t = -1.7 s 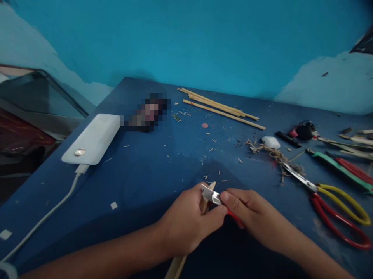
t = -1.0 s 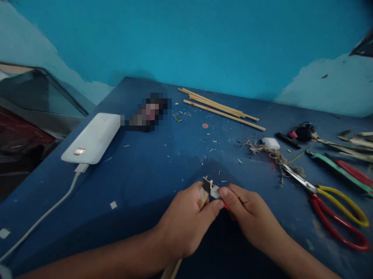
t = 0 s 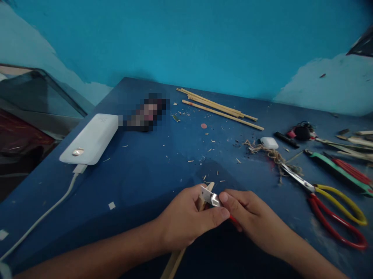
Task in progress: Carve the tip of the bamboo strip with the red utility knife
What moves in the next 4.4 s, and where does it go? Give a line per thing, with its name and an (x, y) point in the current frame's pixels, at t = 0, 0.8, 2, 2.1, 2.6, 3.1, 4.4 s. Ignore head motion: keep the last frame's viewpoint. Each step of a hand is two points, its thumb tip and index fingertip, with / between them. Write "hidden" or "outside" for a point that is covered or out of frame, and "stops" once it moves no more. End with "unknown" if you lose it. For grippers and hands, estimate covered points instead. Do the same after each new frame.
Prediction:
bamboo strip: (201, 204) (197, 197) (201, 198) (201, 194) (201, 194) (201, 209) (200, 201)
red utility knife: (224, 206) (219, 196) (233, 181) (233, 179) (234, 196) (228, 211) (229, 205)
left hand: (228, 210)/(215, 211) (222, 194)/(220, 197) (212, 199)/(207, 209) (208, 195)/(206, 210) (208, 202)/(209, 206) (216, 218)/(209, 214) (222, 209)/(215, 208)
right hand: (218, 194)/(231, 220) (216, 185)/(225, 207) (226, 176)/(226, 184) (223, 177)/(225, 175) (220, 204)/(231, 211) (216, 230)/(229, 228) (217, 222)/(230, 219)

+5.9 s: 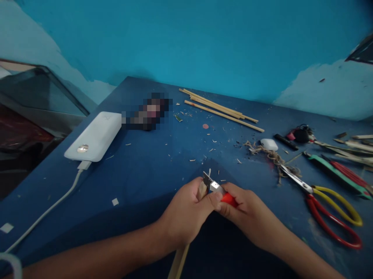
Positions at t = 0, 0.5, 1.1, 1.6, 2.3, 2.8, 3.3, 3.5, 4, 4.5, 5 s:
bamboo strip: (201, 193) (201, 192) (202, 192) (203, 193) (206, 194) (205, 191) (206, 193) (207, 193) (206, 201) (206, 200) (213, 214)
red utility knife: (225, 196) (225, 196) (226, 195) (229, 194) (234, 188) (232, 190) (231, 191) (232, 193) (235, 201) (239, 194) (243, 188)
left hand: (220, 192)/(220, 195) (220, 191)/(220, 193) (218, 190)/(212, 201) (221, 194)/(217, 199) (216, 194)/(214, 206) (216, 190)/(213, 204) (218, 193)/(213, 208) (219, 191)/(216, 208) (224, 202)/(219, 207) (222, 207)/(213, 210) (228, 226)/(217, 227)
right hand: (213, 202)/(221, 208) (212, 201)/(220, 206) (213, 199)/(222, 206) (217, 200)/(225, 207) (223, 191)/(233, 201) (222, 192)/(232, 203) (220, 195)/(232, 205) (221, 197)/(229, 206) (224, 211)/(238, 216) (227, 201)/(236, 206) (225, 196)/(223, 184)

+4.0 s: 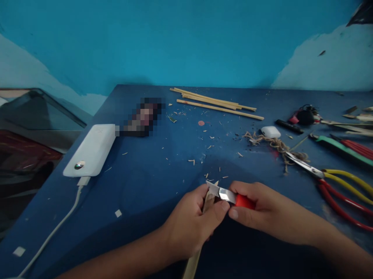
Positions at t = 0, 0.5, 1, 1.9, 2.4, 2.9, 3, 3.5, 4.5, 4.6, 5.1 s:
bamboo strip: (208, 203) (208, 201) (217, 216) (212, 197) (209, 195) (208, 197) (207, 196) (204, 192) (203, 197) stops
red utility knife: (238, 199) (241, 191) (244, 185) (245, 187) (236, 200) (234, 199) (233, 198) (232, 194) (234, 197) (234, 197) (232, 199)
left hand: (226, 202)/(222, 207) (224, 207)/(216, 211) (234, 226)/(222, 229) (223, 203)/(221, 212) (216, 201)/(220, 209) (219, 199)/(220, 209) (219, 199)/(219, 209) (213, 197)/(217, 202) (219, 201)/(216, 204) (220, 200)/(216, 203) (224, 204)/(217, 205)
right hand: (228, 211)/(243, 215) (229, 200)/(240, 204) (226, 195)/(223, 183) (227, 193)/(240, 198) (223, 215)/(238, 213) (234, 213)/(228, 204) (231, 211)/(226, 203) (224, 203)/(222, 202) (230, 209)/(229, 214) (231, 208)/(226, 210) (230, 210)/(231, 217)

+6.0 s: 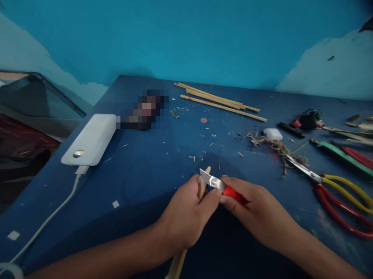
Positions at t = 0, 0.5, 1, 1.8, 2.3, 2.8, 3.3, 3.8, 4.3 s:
left hand: (218, 189)/(216, 191) (216, 185)/(215, 192) (214, 182)/(211, 195) (223, 197)/(213, 198) (221, 189)/(216, 190) (210, 182)/(211, 192) (209, 189)/(211, 193) (206, 195)/(209, 196) (222, 193)/(212, 196)
right hand: (220, 197)/(221, 200) (219, 193)/(214, 187) (218, 192)/(213, 184) (219, 206)/(223, 213) (219, 198)/(218, 200) (221, 196)/(218, 197) (220, 197)/(221, 199) (220, 200)/(223, 204) (222, 203)/(229, 208)

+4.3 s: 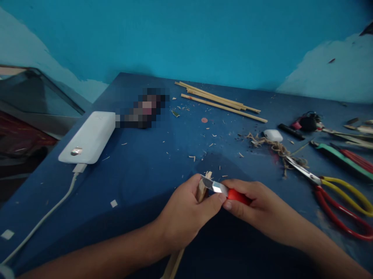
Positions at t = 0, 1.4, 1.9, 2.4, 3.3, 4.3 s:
left hand: (222, 194)/(212, 197) (228, 202)/(225, 199) (225, 196)/(223, 198) (223, 196)/(224, 189) (219, 184)/(224, 184) (230, 204)/(218, 202)
right hand: (222, 204)/(229, 209) (221, 205)/(223, 210) (220, 203)/(224, 208) (220, 200)/(224, 207) (215, 196)/(217, 201) (220, 206)/(225, 214)

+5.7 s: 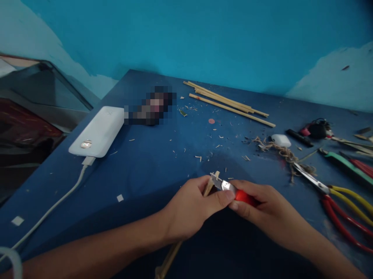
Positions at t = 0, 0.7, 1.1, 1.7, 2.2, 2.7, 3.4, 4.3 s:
red utility knife: (238, 194) (236, 194) (233, 195) (239, 187) (240, 187) (245, 183) (237, 200) (234, 196)
left hand: (235, 195)/(231, 198) (231, 199)/(226, 198) (227, 193)/(220, 199) (225, 188)/(216, 204) (226, 192)/(215, 206) (226, 194)/(214, 207) (218, 198)/(219, 207) (226, 191)/(219, 197)
right hand: (227, 202)/(223, 203) (223, 202)/(226, 203) (222, 200)/(225, 202) (228, 193)/(228, 192) (229, 193)/(229, 194) (237, 188)/(235, 193) (228, 206)/(235, 215) (224, 201)/(231, 210)

